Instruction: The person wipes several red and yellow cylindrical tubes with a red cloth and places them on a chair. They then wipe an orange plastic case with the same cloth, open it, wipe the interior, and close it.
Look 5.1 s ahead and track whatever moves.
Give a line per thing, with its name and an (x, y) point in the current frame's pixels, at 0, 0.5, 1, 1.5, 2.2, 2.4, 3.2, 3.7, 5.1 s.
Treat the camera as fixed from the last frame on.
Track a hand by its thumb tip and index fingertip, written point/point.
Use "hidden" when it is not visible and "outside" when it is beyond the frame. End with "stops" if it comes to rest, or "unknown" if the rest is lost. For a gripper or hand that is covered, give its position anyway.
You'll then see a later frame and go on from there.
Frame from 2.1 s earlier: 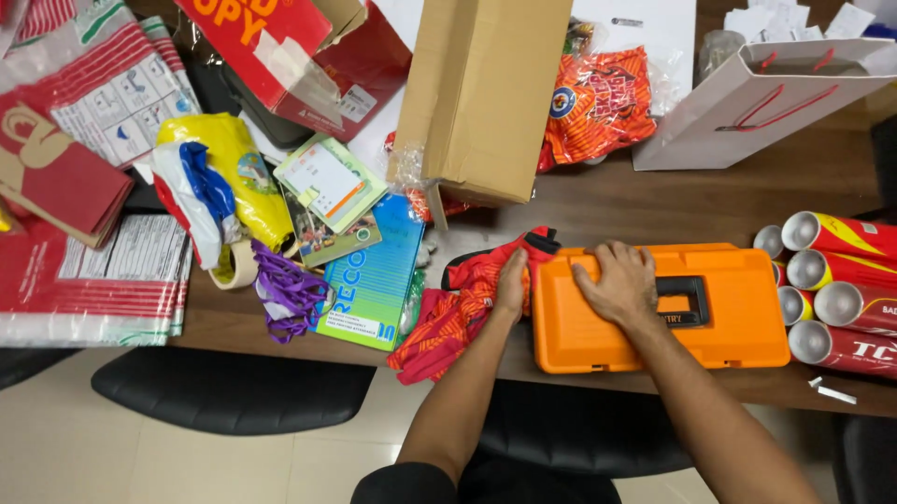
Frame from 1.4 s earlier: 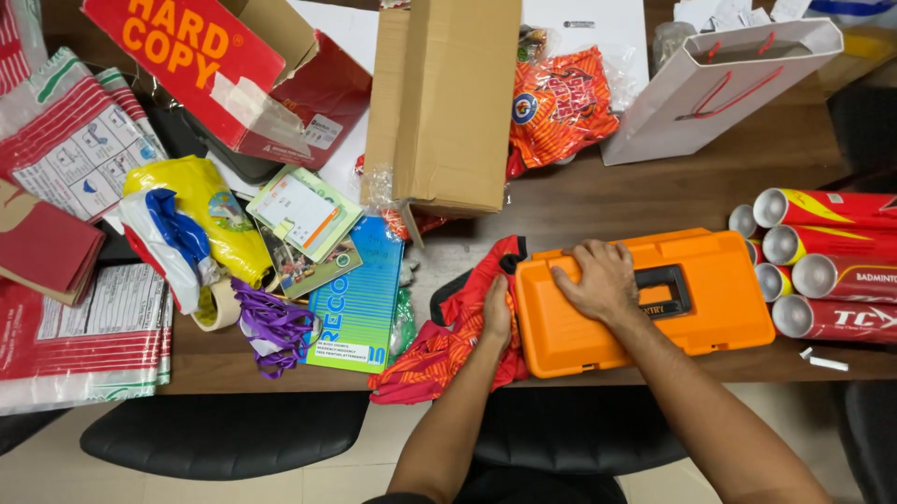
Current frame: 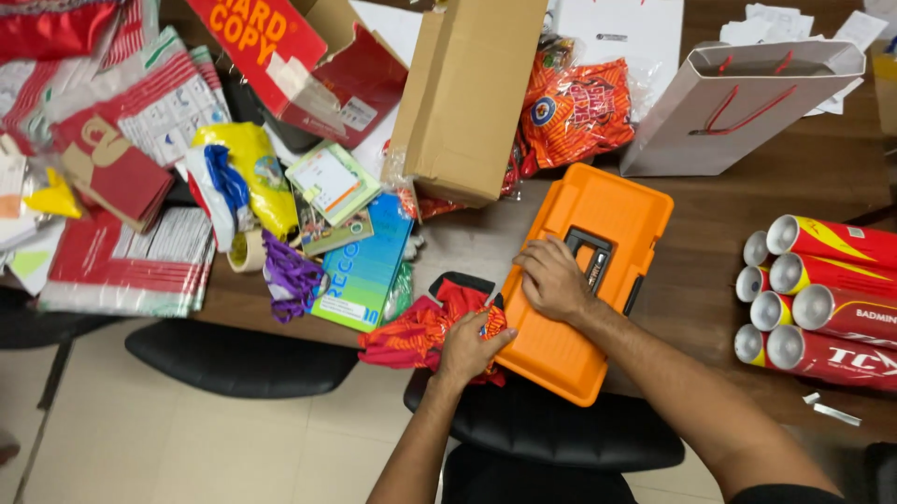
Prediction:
orange and black plastic toolbox: (582, 281) (625, 302) (623, 311) (573, 316) (617, 301) (614, 293) (620, 296) (619, 296) (637, 307)
red and orange patterned cloth: (435, 333) (469, 354) (492, 347) (447, 351) (493, 328) (509, 330) (499, 280) (489, 296) (534, 245)
left hand: (514, 333)/(490, 313) (577, 384)/(560, 389) (575, 309)/(554, 278) (517, 319)/(523, 307) (602, 296)/(568, 266) (617, 353)/(603, 312) (606, 266)/(594, 231) (600, 261)/(590, 229) (666, 198)/(669, 170)
right hand: (528, 276)/(519, 262) (611, 268)/(617, 250) (625, 308)/(651, 258) (577, 307)/(604, 264) (625, 271)/(648, 227) (625, 266)/(658, 219) (639, 258)/(651, 222) (641, 261)/(651, 228) (669, 255)/(665, 228)

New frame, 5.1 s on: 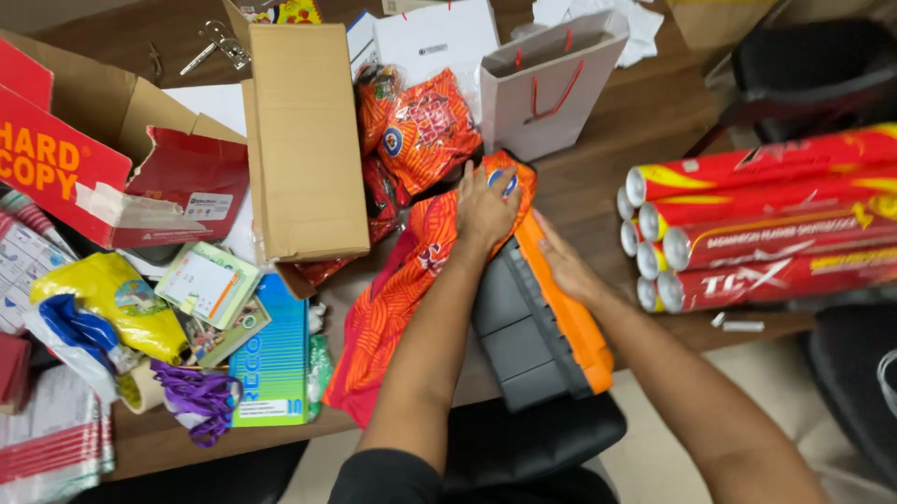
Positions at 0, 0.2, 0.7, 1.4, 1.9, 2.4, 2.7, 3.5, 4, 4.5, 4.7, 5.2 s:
orange and black plastic toolbox: (533, 294) (526, 294) (505, 284) (509, 275) (510, 288) (514, 288) (515, 287) (487, 273) (483, 278) (513, 282) (507, 272) (500, 271)
red and orange patterned cloth: (421, 269) (420, 277) (449, 328) (457, 320) (432, 356) (417, 309) (433, 297) (391, 290) (398, 362) (424, 336) (425, 318) (398, 361)
left hand: (519, 191)/(513, 165) (515, 207)/(508, 181) (563, 331)/(551, 301) (549, 281)/(541, 253) (514, 336)/(498, 306) (460, 203)/(448, 195) (450, 197)/(445, 206) (444, 233)/(423, 206) (482, 338)/(467, 309) (502, 292)/(495, 257) (483, 263)/(472, 237) (452, 333)/(442, 322)
right hand: (541, 239)/(534, 214) (540, 240)/(534, 222) (531, 233)/(518, 214) (527, 238)/(523, 213) (500, 242)/(524, 204) (505, 246)/(526, 206) (507, 241)/(525, 202) (485, 226)/(507, 192) (485, 228)/(507, 193) (519, 226)/(527, 205) (548, 236)/(538, 226) (551, 265)/(536, 282)

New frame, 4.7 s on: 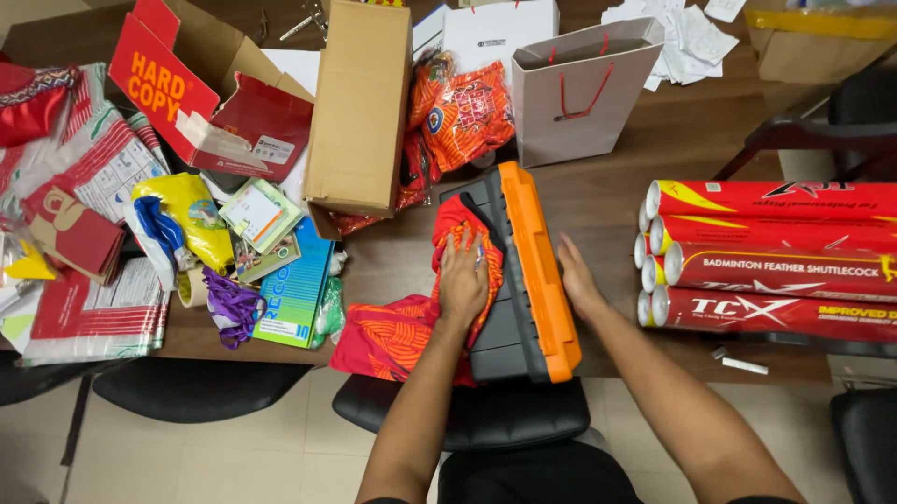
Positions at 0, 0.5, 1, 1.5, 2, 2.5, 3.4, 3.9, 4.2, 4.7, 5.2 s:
orange and black plastic toolbox: (513, 274) (507, 271) (516, 272) (509, 268) (487, 271) (552, 264) (599, 255) (610, 255) (580, 264) stops
red and orange patterned cloth: (428, 305) (404, 341) (414, 348) (392, 322) (361, 314) stops
left hand: (486, 262)/(480, 235) (454, 325)/(448, 313) (455, 321)/(460, 321) (348, 263)/(342, 252) (452, 305)/(446, 272) (533, 311)/(496, 262) (565, 294)/(533, 243) (556, 293)/(531, 260) (451, 323)/(451, 312) (390, 347)/(394, 336) (415, 379)/(420, 366)
right hand: (561, 246)/(557, 234) (561, 275)/(546, 289) (557, 278)/(569, 276) (542, 278)/(555, 268) (508, 273)/(549, 253) (555, 315)/(576, 275) (586, 308)/(608, 270) (577, 313)/(586, 280) (487, 340)/(480, 326) (411, 374)/(409, 358) (424, 396)/(427, 379)

